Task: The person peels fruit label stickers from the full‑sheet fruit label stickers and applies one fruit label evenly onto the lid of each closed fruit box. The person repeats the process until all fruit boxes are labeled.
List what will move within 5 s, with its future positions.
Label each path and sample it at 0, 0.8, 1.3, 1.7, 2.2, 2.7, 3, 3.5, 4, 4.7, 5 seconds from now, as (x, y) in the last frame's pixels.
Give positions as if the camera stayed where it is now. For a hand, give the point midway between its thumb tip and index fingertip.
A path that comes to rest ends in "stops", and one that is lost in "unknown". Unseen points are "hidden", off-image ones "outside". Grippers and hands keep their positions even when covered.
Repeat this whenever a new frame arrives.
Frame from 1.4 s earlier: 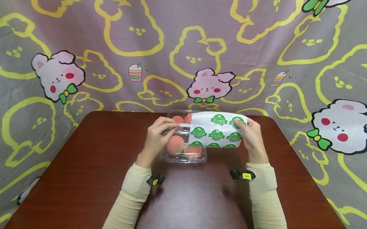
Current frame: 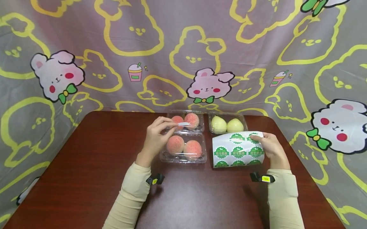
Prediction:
sheet of green fruit label stickers: (238, 150) (234, 156) stops
round green fruit label sticker: (183, 124) (183, 124) (183, 125) (183, 126) (183, 126) (183, 126) (183, 126) (183, 128) (184, 129) (184, 136) (184, 139)
left hand: (177, 126) (176, 127) (177, 127) (178, 128) (178, 128) (178, 129) (178, 129) (178, 130) (178, 131) (181, 134) (182, 137)
right hand: (250, 137) (244, 143) (243, 144) (245, 145) (248, 143) (239, 140) (232, 139) (220, 139) (210, 139) (206, 143) (205, 145)

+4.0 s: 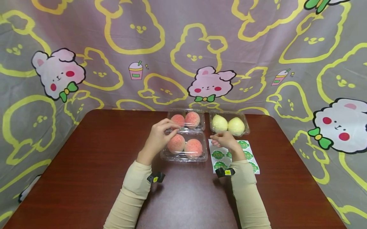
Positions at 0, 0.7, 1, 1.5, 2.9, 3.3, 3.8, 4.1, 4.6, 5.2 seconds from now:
round green fruit label sticker: (185, 128) (185, 135) (185, 138) stops
left hand: (179, 129) (182, 133) (182, 136) (183, 137) stops
right hand: (211, 138) (207, 142) stops

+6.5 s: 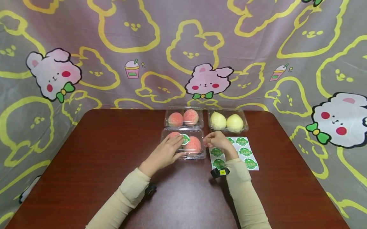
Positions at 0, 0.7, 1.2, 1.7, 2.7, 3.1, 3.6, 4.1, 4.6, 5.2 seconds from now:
round green fruit label sticker: (183, 139) (183, 139) (183, 139) (183, 139) (183, 139) (183, 139) (180, 140) (176, 140) (169, 140) (166, 140)
clear plastic box of peaches: (183, 143) (183, 143) (183, 143) (183, 143) (183, 143) (183, 143) (180, 144) (176, 145) (170, 145) (167, 144)
left hand: (185, 147) (180, 146) (175, 140) (166, 135) (160, 139) (160, 141) (158, 141) (154, 142) (148, 142) (145, 145)
right hand: (205, 142) (205, 141) (204, 141) (204, 140) (205, 142) (205, 143) (202, 144) (198, 145) (192, 145) (189, 148)

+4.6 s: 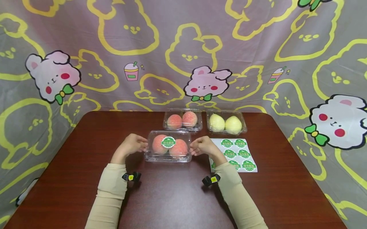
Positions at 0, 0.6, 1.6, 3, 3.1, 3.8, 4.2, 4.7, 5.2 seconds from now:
round green fruit label sticker: (168, 142) (165, 142) (153, 142) (139, 141) (139, 140) (139, 139) (139, 135) (139, 132) (139, 131)
clear plastic box of peaches: (169, 146) (166, 146) (153, 146) (140, 144) (139, 144) (140, 143) (140, 139) (140, 136) (140, 135)
left hand: (147, 144) (143, 146) (131, 147) (115, 148) (115, 150) (116, 151) (116, 146) (118, 144) (117, 143)
right hand: (190, 147) (188, 150) (175, 150) (160, 151) (160, 153) (158, 157) (158, 152) (157, 148) (160, 148)

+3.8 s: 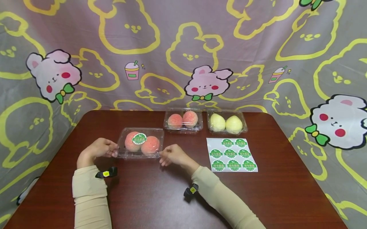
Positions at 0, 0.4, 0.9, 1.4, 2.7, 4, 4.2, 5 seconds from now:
round green fruit label sticker: (139, 139) (140, 134) (140, 131) (139, 131) (138, 124) (139, 119) stops
clear plastic box of peaches: (140, 142) (141, 138) (141, 135) (140, 134) (139, 128) (140, 123) stops
left hand: (116, 150) (117, 145) (118, 143) (118, 143) (117, 137) (119, 131) (119, 129) (120, 126)
right hand: (159, 157) (158, 151) (158, 147) (160, 148) (180, 145) (186, 141) stops

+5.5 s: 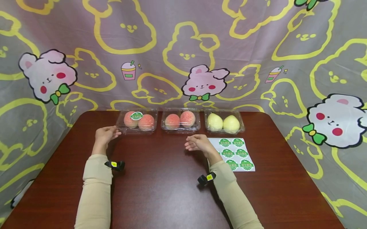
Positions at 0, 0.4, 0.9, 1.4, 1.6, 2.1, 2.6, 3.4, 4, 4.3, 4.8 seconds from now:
left hand: (114, 127) (112, 128) (116, 126) (127, 125) (134, 125) (148, 128) (156, 127) (161, 126) (160, 127) (160, 128) (159, 130)
right hand: (187, 139) (187, 139) (189, 139) (191, 138) (191, 137) (195, 136) (200, 130) (198, 127) (198, 128) (198, 130) (200, 134)

